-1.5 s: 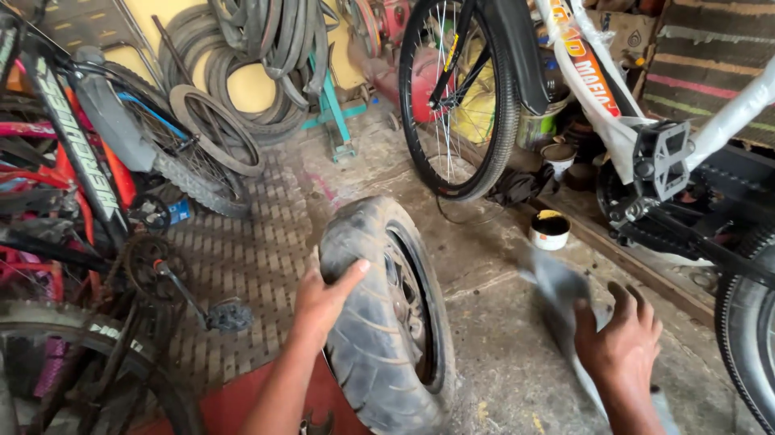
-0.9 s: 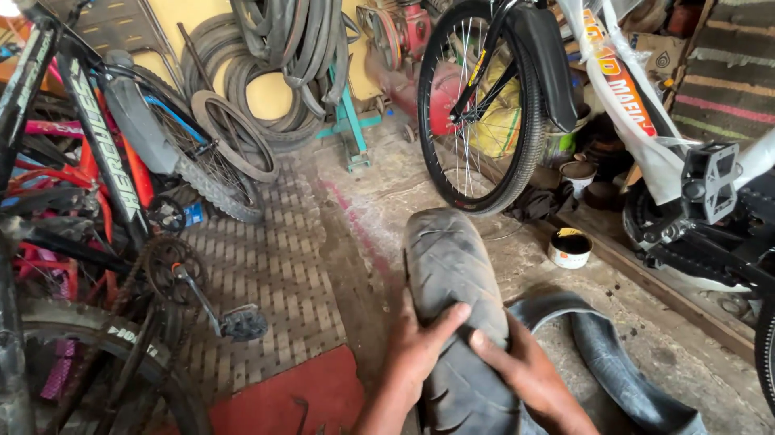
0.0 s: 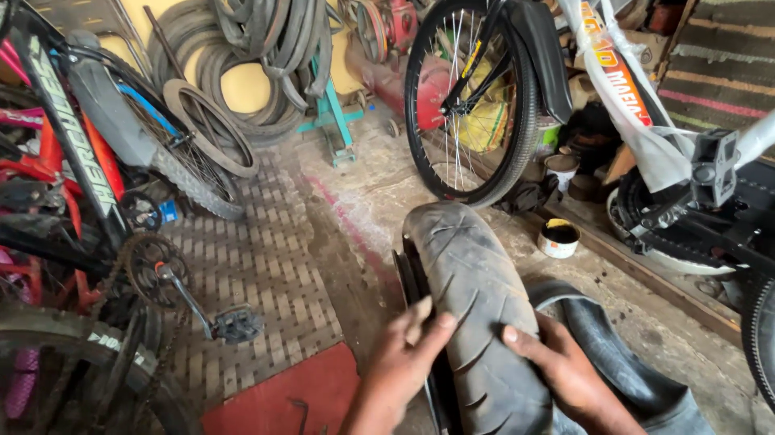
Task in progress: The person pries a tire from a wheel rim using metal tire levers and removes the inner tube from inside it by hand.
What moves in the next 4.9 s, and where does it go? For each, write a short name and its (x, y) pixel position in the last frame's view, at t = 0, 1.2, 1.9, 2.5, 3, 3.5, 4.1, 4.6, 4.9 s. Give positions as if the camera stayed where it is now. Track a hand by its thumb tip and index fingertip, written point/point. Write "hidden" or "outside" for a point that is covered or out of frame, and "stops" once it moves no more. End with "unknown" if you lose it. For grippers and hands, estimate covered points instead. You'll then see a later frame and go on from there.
scooter wheel with tire: (475, 320) (456, 306) (423, 292) (361, 349) (391, 373) (397, 380) outside stops
gray rubber inner tube: (605, 360) (605, 360) (605, 360) (594, 385) (603, 375) (520, 333) (413, 357) (416, 393) (364, 332)
left hand: (447, 317)/(437, 300) (447, 328)/(399, 287) (426, 315)/(387, 279) (294, 350)/(270, 347) (334, 422)/outside (383, 414)/(357, 414) (368, 285)/(358, 276) (283, 229)/(367, 216) (332, 200)/(377, 194)
right hand: (511, 332)/(515, 317) (508, 340)/(504, 318) (470, 365)/(478, 337) (526, 419)/(535, 393) (559, 399)/(588, 396) (549, 316)/(548, 280) (466, 265)/(468, 199) (410, 247)/(402, 199) (414, 318)/(444, 227)

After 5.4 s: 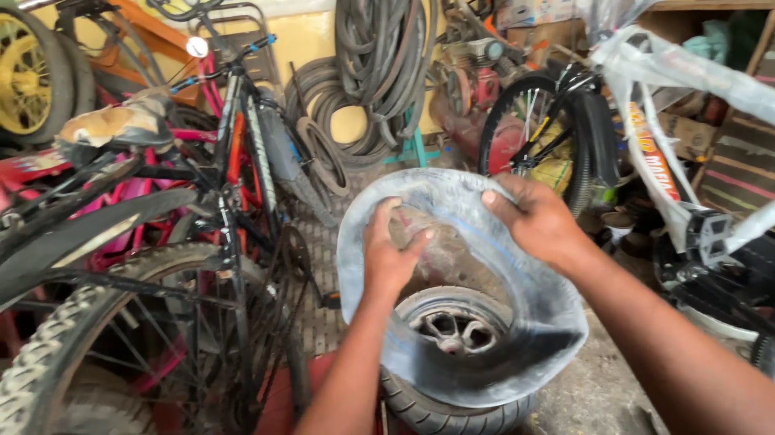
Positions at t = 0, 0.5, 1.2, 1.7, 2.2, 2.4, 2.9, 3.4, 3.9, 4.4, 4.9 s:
gray rubber inner tube: (460, 288) (462, 253) (438, 314) (441, 315) (454, 306) (447, 301) (459, 296) (500, 300) (448, 347) (426, 358) (403, 361)
left hand: (433, 236)/(395, 202) (354, 195)/(325, 179) (432, 204)/(417, 195) (427, 272)/(406, 242) (461, 288)/(450, 259) (443, 262)/(441, 242) (438, 228)/(424, 207) (419, 321)/(390, 307) (379, 296)/(370, 289) (399, 298)/(389, 296) (366, 303)/(351, 296)
right hand: (485, 199)/(479, 196) (494, 153)/(485, 156) (464, 234)/(464, 244) (440, 225)/(432, 211) (458, 203)/(449, 185) (472, 198)/(452, 187) (487, 222)/(475, 183) (472, 188)/(459, 196) (461, 239)/(446, 201) (419, 339)/(416, 317) (469, 408)/(460, 389)

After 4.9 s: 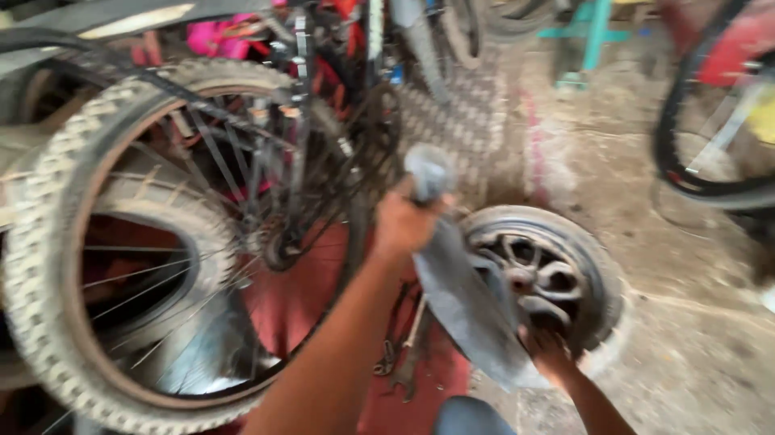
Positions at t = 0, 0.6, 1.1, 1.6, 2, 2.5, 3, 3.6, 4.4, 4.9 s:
gray rubber inner tube: (466, 278) (458, 286) (444, 289) (444, 334) (444, 307) (453, 325) (454, 343) (500, 345) (479, 315) (453, 298)
left hand: (453, 202)/(441, 189) (486, 260)/(464, 238) (437, 290)/(433, 278) (438, 324)/(434, 305) (461, 324)/(436, 308) (441, 328)/(437, 316) (419, 322)/(423, 313) (481, 294)/(481, 283) (475, 295)/(477, 273) (421, 262)/(431, 260)
right hand: (523, 346)/(522, 325) (503, 359)/(493, 336) (507, 355)/(526, 332) (464, 369)/(488, 320) outside/(592, 422) outside outside outside outside outside

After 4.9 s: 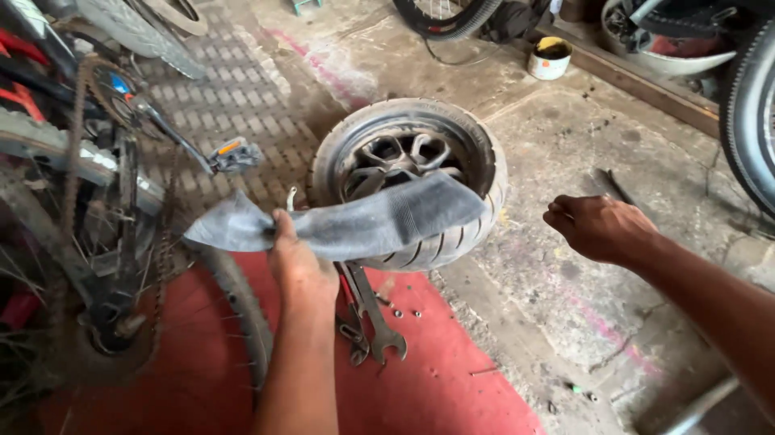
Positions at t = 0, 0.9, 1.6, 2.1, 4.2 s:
gray rubber inner tube: (339, 220) (352, 160) (317, 121) (317, 136) (324, 169)
thin metal pick tool: (559, 211) (656, 186) (557, 193) hidden hidden
left hand: (280, 210)/(289, 206) (388, 94)/(376, 100) (326, 42)/(315, 58) (215, 56)/(223, 52) (116, 23)/(117, 24)
right hand: (549, 219)/(558, 212) (678, 177)/(673, 181) (545, 205)/(544, 203) (403, 259)/(400, 266) (466, 205)/(463, 200)

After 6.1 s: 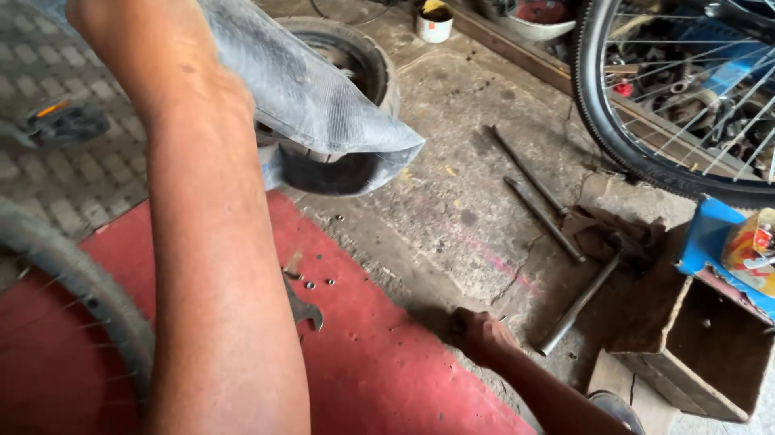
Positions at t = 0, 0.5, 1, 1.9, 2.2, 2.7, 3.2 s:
gray rubber inner tube: hidden (256, 116) (270, 115) (259, 102) (231, 101) (225, 95) (223, 81)
right hand: (451, 333)/(456, 324) (399, 302)/(405, 278) (445, 288)/(450, 286) (404, 294)/(387, 288) (389, 294)/(371, 279) (378, 345)/(358, 342) (379, 323)/(368, 318)

